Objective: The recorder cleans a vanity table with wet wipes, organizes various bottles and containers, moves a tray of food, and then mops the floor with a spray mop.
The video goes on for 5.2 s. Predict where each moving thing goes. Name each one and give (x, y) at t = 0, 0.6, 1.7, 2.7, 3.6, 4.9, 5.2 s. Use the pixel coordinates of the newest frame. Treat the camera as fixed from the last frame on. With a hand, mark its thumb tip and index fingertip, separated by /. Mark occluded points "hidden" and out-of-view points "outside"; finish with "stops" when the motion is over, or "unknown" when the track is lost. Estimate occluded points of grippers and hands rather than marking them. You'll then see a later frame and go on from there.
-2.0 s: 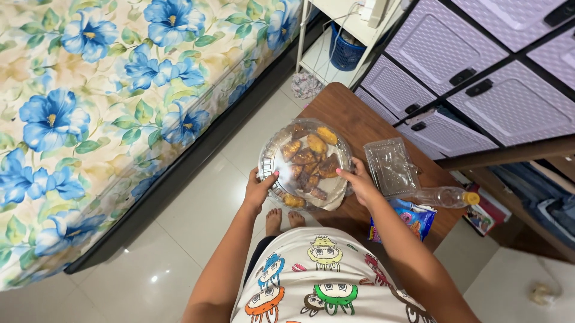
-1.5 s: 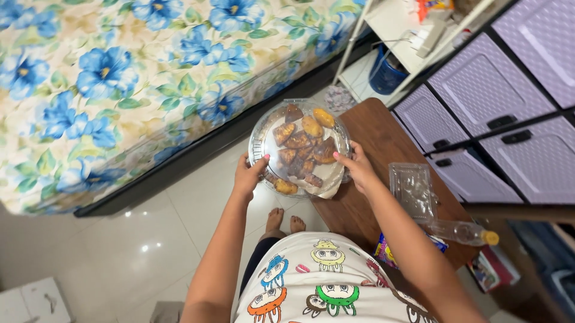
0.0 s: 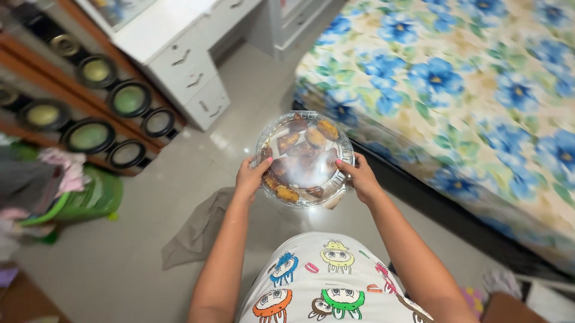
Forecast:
round clear plastic food tray with lid: (305, 159) (240, 128) (188, 62) (164, 32) (170, 35) (173, 29) (173, 29)
left hand: (269, 161)/(257, 158) (204, 135)/(195, 141) (158, 64)/(155, 82) (137, 32)/(139, 46) (145, 35)/(142, 54) (91, 31)/(72, 43) (79, 56)/(59, 69)
right hand: (339, 162)/(346, 154) (267, 114)/(273, 110) (204, 32)/(210, 33) (173, 4)/(182, 8) (180, 6)/(190, 12) (102, 11)/outside (88, 36)/(68, 25)

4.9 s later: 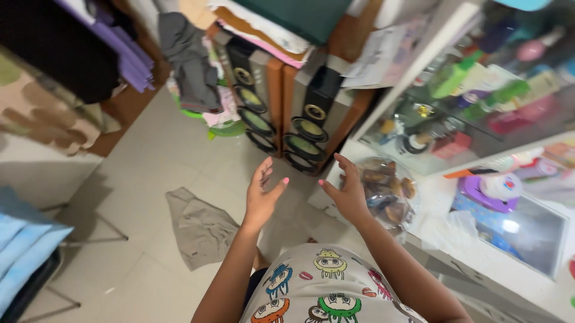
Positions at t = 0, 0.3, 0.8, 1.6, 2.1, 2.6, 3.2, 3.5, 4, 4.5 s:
broom with grey handle and green-orange head: hidden hidden hidden (156, 16) (156, 16) (156, 16) (156, 16) (156, 16) (156, 16) (149, 4)
left hand: (286, 181)/(270, 159) (240, 188)/(224, 166) (155, 203)/(136, 183) (81, 154)/(63, 146) (68, 95)/(52, 93) (25, 38)/(12, 33) outside outside outside outside
right hand: (322, 183)/(337, 155) (271, 188)/(284, 157) (194, 192)/(203, 159) (126, 131)/(130, 104) (97, 69)/(102, 50) (61, 20)/(70, 3) outside outside outside outside

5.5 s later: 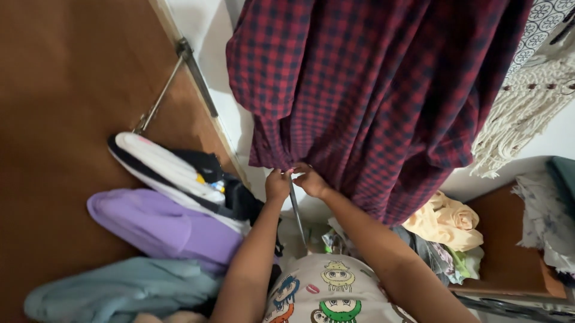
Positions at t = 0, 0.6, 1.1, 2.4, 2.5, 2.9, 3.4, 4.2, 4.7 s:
broom with grey handle and green-orange head: (296, 205) (311, 245) (315, 261) outside outside outside outside outside outside
left hand: (292, 169)/(285, 170) (312, 212)/(303, 214) (318, 247)/(306, 246) outside outside outside outside unknown
right hand: (294, 181)/(293, 166) (306, 221)/(303, 204) (310, 252)/(308, 235) outside outside outside outside outside unknown

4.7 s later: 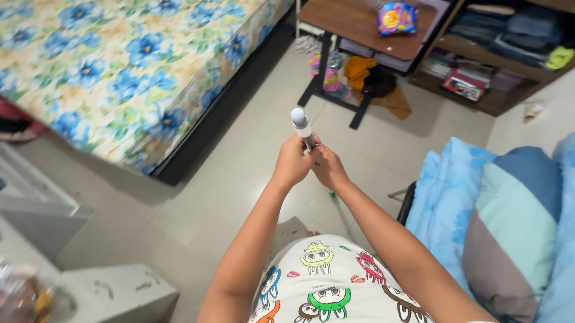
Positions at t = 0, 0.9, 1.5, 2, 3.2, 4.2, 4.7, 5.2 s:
broom with grey handle and green-orange head: (312, 151) (381, 64) (438, 43) (493, 25) (540, 21) outside (548, 17) (541, 9)
left hand: (319, 148)/(316, 142) (391, 56)/(394, 52) (451, 26)/(457, 23) (509, 7)/(516, 4) (543, 10)/(552, 7) outside (551, 6)/(550, 4) outside
right hand: (310, 157)/(310, 152) (379, 79)/(381, 72) (431, 60)/(432, 57) (478, 43)/(481, 40) (517, 37)/(521, 35) (517, 12)/(520, 14) (522, 30)/(525, 34) (521, 19)/(520, 23)

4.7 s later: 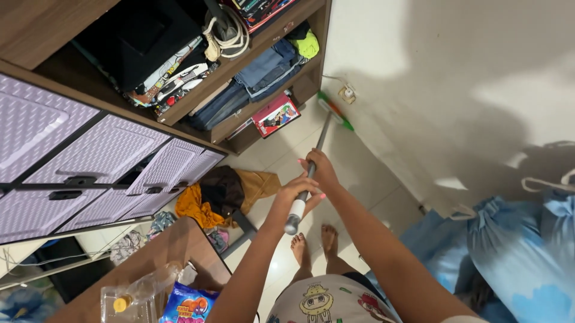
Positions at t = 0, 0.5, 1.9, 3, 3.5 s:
broom with grey handle and green-orange head: (315, 157) (294, 148) (291, 171) (303, 230) (316, 263)
left hand: (322, 198)/(316, 193) (281, 170)/(280, 171) (290, 208)/(287, 207) (327, 304)/(318, 305) outside
right hand: (302, 161)/(310, 163) (282, 146)/(287, 149) (283, 187)/(289, 186) (293, 230)/(298, 232) (299, 251)/(308, 253)

